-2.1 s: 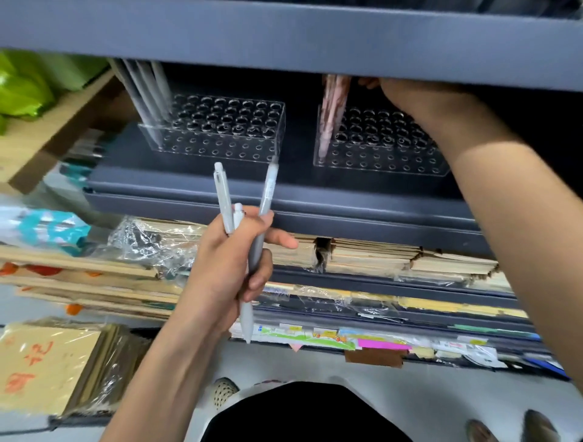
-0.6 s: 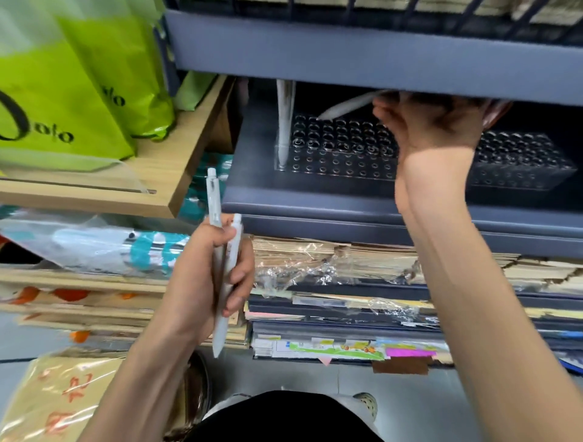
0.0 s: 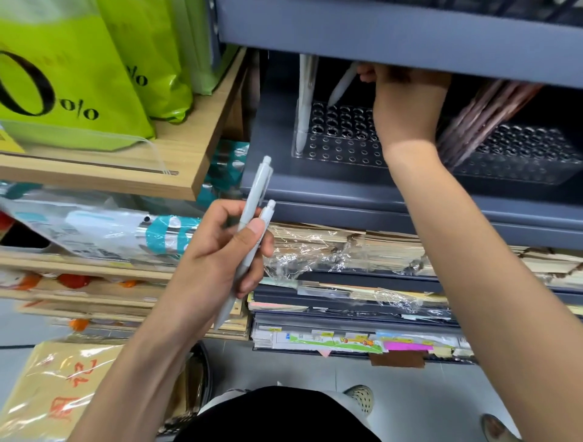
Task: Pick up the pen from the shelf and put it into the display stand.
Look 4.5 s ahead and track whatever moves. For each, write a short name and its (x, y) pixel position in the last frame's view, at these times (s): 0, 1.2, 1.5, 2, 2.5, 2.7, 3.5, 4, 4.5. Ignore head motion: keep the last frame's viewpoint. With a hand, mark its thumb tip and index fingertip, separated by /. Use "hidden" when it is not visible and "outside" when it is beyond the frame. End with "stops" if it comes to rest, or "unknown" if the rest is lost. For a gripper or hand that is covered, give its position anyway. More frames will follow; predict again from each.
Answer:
gray pen: (344, 83) (326, 85) (326, 85) (326, 85) (326, 85) (326, 85) hidden hidden hidden
light gray pen: (247, 261) (255, 249) (273, 247) (332, 176) (353, 90) (334, 91) (324, 91) stops
light gray pen: (252, 202) (254, 205) (277, 207) (288, 200) (268, 209) (269, 212) (253, 217) (327, 168) (386, 97)
left hand: (258, 220)/(261, 221) (258, 224)/(254, 235) (278, 227)/(270, 240) (287, 222)/(296, 225) (261, 222)/(281, 224) (259, 228)/(280, 228) (241, 240)/(272, 215) (288, 211)/(289, 200) (288, 188)/(284, 169)
right hand: (379, 72)/(366, 78) (359, 74)/(355, 85) (297, 210)/(295, 210) (338, 168)/(333, 163) (382, 86)/(376, 79) (351, 58)/(352, 64) (363, 79)/(354, 79) (340, 148)/(331, 155) (391, 101)/(396, 96)

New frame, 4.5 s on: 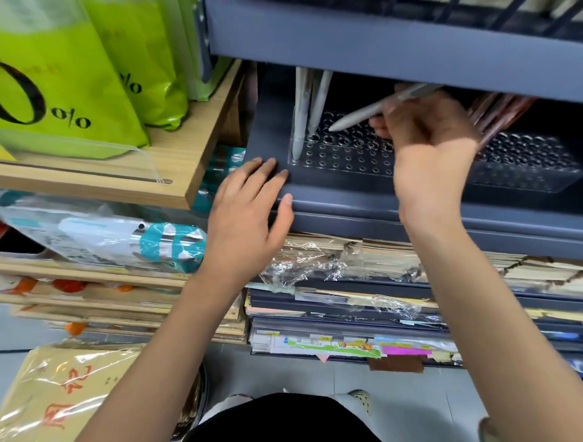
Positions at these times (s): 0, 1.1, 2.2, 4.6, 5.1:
light gray pen: (383, 107) (324, 109) hidden hidden hidden
left hand: (284, 196)/(281, 176) (289, 203)/(292, 187) outside unknown
right hand: (388, 110)/(392, 105) (405, 134)/(394, 122) outside outside outside

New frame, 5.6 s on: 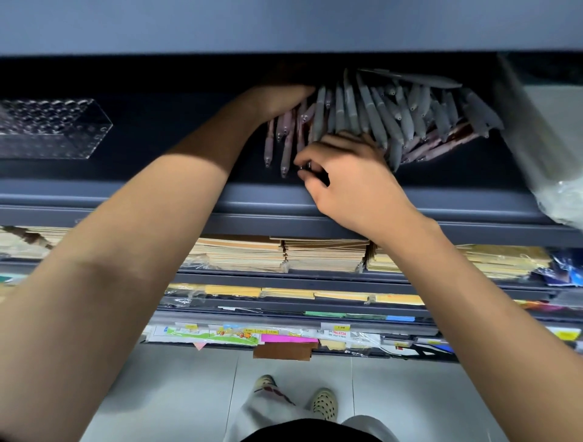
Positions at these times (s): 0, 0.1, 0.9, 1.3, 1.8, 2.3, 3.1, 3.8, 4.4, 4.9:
bunch of mostly pink pens: (286, 133) (286, 133) (285, 142) (283, 137) (283, 130) (284, 132) (282, 129) (280, 128) (289, 140) (300, 137)
left hand: (315, 80)/(313, 84) (316, 79)/(320, 75) (295, 88)/(301, 82) (296, 93)/(298, 83) (272, 74)/(270, 50) (278, 80)/(283, 71) (269, 94)/(287, 82) (265, 97)/(290, 93) (298, 101)/(294, 96) (328, 117)/(301, 148)
right hand: (304, 169)/(302, 162) (304, 167)/(305, 160) (273, 179)/(304, 163) (270, 172)/(304, 154) (277, 175)/(306, 161) (280, 175)/(298, 160) (255, 171)/(290, 152) (262, 177)/(267, 169) (311, 169)/(328, 157) (351, 156)/(359, 147)

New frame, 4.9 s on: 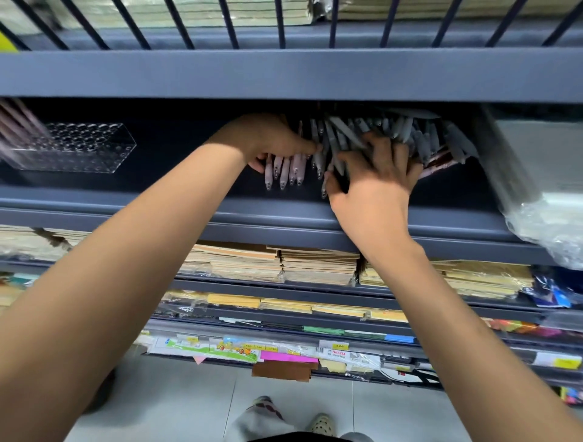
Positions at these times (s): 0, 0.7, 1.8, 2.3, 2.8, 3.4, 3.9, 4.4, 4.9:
bunch of mostly pink pens: (289, 159) (290, 153) (219, 152) (224, 154) (232, 149) (209, 145) (189, 149) (123, 205) outside
pink pen: hidden hidden hidden hidden hidden hidden (276, 121) (218, 175) (51, 253)
left hand: (322, 143)/(298, 169) (309, 151)/(296, 159) (248, 161)/(233, 150) (248, 179)/(224, 159) (254, 173)/(215, 129) (217, 155)/(191, 181) (199, 156)/(174, 175) (134, 229)/(140, 218) (18, 337)/(20, 333)
right hand: (340, 177)/(348, 169) (348, 170)/(348, 161) (333, 160)/(338, 152) (275, 150)/(270, 135) (258, 153)/(252, 130) (275, 129)/(284, 127) (274, 107)/(279, 124) (231, 197)/(224, 184) (73, 283)/(94, 279)

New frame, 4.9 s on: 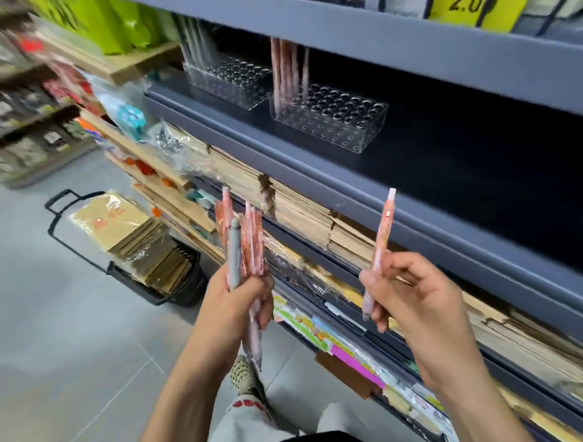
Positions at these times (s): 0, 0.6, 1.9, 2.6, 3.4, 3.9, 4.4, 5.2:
bunch of mostly pink pens: (242, 264) (172, 156) (176, 146) (185, 152) (199, 166) (200, 169) stops
pink pen: (380, 252) (278, 97) (299, 70) (244, 54) hidden hidden hidden hidden
pink pen: (227, 219) (153, 115) (160, 107) (170, 108) (255, 60) (265, 65) (274, 69) (233, 54)
left hand: (274, 289)/(267, 282) (183, 180)/(180, 174) (176, 168)/(183, 163) (184, 172)/(185, 168) (205, 180)/(204, 172) (203, 181)/(206, 175) (204, 185)/(210, 180) (201, 182)/(213, 182)
right hand: (368, 281)/(367, 278) (282, 117)/(278, 116) (301, 71)/(318, 76) (238, 100)/(235, 104) (308, 65)/(304, 50) unknown

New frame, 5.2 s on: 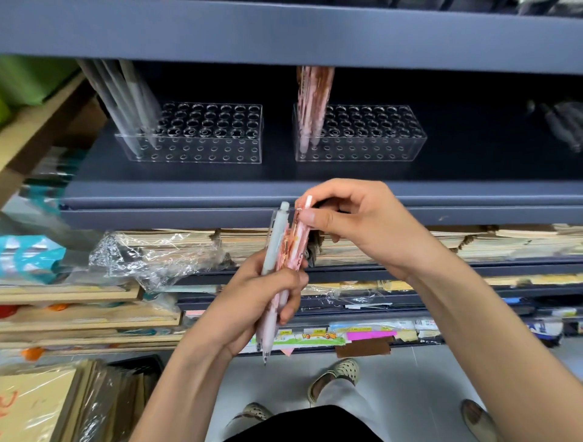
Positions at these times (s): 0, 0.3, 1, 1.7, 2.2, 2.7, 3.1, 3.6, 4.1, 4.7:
bunch of mostly pink pens: (280, 273) (263, 257) (263, 264) (250, 272) (243, 272) (239, 281) (265, 262) (283, 257) (273, 269) (268, 275)
pink pen: (297, 244) (309, 225) (348, 102) (323, 111) stops
pink pen: hidden (272, 218) (271, 224) (257, 232) (252, 232) (270, 234) (404, 92) (334, 97) stops
left hand: (309, 283)/(303, 273) (289, 255)/(292, 254) (287, 271)/(283, 259) (273, 278)/(270, 267) (268, 279)/(263, 271) (270, 295)/(282, 274) (292, 265)/(286, 259) (305, 252)/(297, 251) (298, 265)/(284, 258) (290, 272)/(282, 265)
right hand: (305, 218)/(300, 211) (334, 187)/(325, 180) (387, 84)/(374, 77) (327, 70)/(335, 65) (342, 71)/(338, 75) (284, 191)/(276, 199) (440, 99)/(453, 79) (346, 60)/(347, 48) (341, 88)/(331, 93) (338, 89)/(335, 95)

